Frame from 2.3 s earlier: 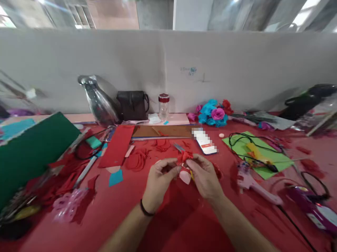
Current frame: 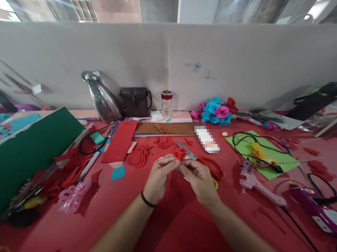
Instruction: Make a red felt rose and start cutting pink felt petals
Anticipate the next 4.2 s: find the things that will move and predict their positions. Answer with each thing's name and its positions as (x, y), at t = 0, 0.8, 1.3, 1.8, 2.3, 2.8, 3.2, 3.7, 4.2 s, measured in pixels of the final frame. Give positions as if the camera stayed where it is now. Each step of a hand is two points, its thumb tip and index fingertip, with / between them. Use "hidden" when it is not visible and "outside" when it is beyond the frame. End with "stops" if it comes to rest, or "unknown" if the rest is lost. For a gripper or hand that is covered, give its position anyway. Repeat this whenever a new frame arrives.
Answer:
red felt rose: (180, 154) (179, 159) (180, 166) (181, 165) (180, 162) (182, 163) (182, 162) (179, 159) (180, 158)
left hand: (180, 164)/(177, 167) (184, 168)/(180, 164) (183, 167)/(182, 170) (181, 166)/(181, 169) (182, 166)/(184, 169) (183, 169)/(185, 164) (183, 167)/(184, 163) (182, 164)/(181, 163) (181, 163)/(180, 164)
right hand: (179, 166)/(178, 168) (179, 167)/(177, 169) (183, 168)/(177, 167) (188, 161)/(188, 165) (191, 159)/(190, 165) (189, 161)/(191, 166) (190, 164)/(191, 165) (189, 161)/(187, 166) (186, 161)/(189, 155)

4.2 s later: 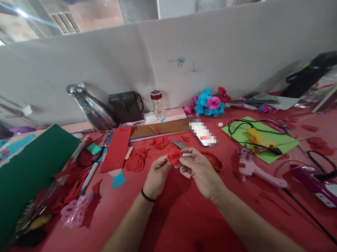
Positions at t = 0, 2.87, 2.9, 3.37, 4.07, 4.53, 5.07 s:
red felt rose: (174, 157) (177, 164) (177, 165) (175, 162) (177, 169) (173, 160) (171, 154)
left hand: (176, 162)/(176, 163) (179, 169)/(181, 168) (179, 170)/(181, 169) (178, 166)/(178, 166) (178, 166)/(180, 169) (173, 161)/(173, 161) (173, 159)/(170, 164)
right hand: (180, 159)/(183, 153) (185, 158)/(183, 163) (185, 157)/(183, 164) (185, 159)/(184, 163) (184, 154)/(181, 163) (186, 153)/(183, 159) (175, 161)/(175, 158)

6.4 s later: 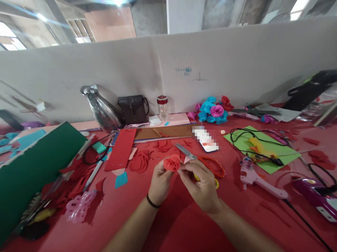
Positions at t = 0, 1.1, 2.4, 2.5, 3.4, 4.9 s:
red felt rose: (172, 163) (171, 155) (177, 156) (177, 157) (129, 140) (164, 153)
pink hot glue gun: (255, 178) hidden (194, 185) (195, 185) (243, 182) (248, 183)
left hand: (178, 167)/(177, 167) (175, 161)/(172, 166) (177, 166)/(173, 169) (177, 166)/(173, 168) (136, 147)/(135, 149) (163, 155)/(160, 158)

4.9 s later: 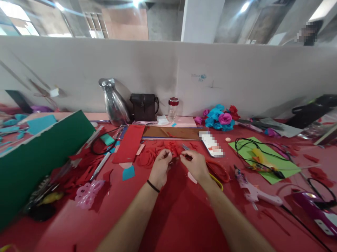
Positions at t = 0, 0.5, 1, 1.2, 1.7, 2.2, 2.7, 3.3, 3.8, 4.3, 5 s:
red felt rose: (174, 151) (171, 145) (175, 146) (176, 147) (180, 148) (182, 150) (179, 153) (178, 152) (177, 151) (176, 151) (172, 148)
left hand: (175, 152)/(169, 155) (171, 150)/(168, 150) (179, 154)/(177, 156) (178, 154)/(177, 155) (180, 156)/(179, 154) (182, 155)/(180, 154) (177, 157)/(179, 155) (178, 157)/(178, 154) (179, 158)/(178, 153) (179, 158)/(179, 153) (173, 156)/(172, 153)
right hand: (182, 156)/(180, 157) (185, 150)/(187, 152) (190, 149)/(191, 151) (189, 150)/(187, 151) (188, 151)/(183, 152) (194, 153)/(187, 154) (183, 159)/(182, 153) (181, 159)/(178, 152) (181, 157)/(179, 158) (181, 156)/(177, 161) (177, 166)/(174, 150)

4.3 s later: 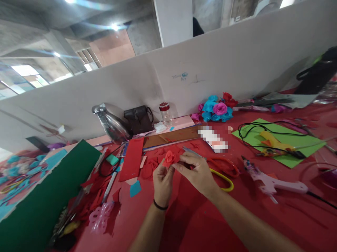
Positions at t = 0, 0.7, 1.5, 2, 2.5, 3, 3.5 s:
left hand: (175, 165)/(175, 159) (169, 164)/(170, 160) (171, 165)/(174, 169) (172, 163)/(172, 160) (173, 163)/(169, 162) (177, 165)/(174, 165) (175, 160)/(169, 163)
right hand: (174, 164)/(173, 170) (173, 175)/(166, 159) (176, 176)/(175, 176) (176, 177)/(169, 162) (177, 164)/(175, 161) (180, 161)/(181, 159) (201, 161)/(200, 159)

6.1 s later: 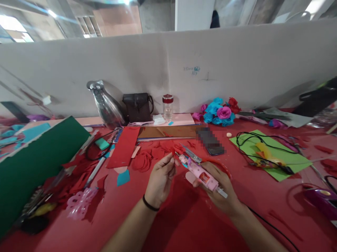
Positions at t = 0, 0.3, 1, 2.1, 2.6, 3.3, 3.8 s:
pink hot glue gun: (202, 175) (201, 175) (198, 177) hidden hidden (213, 186) (253, 186)
left hand: (178, 161)/(175, 159) (177, 160)/(175, 155) (176, 160)/(174, 158) (179, 162)/(178, 159) (178, 161)/(179, 161) (176, 162)/(175, 159) (168, 158)/(168, 161)

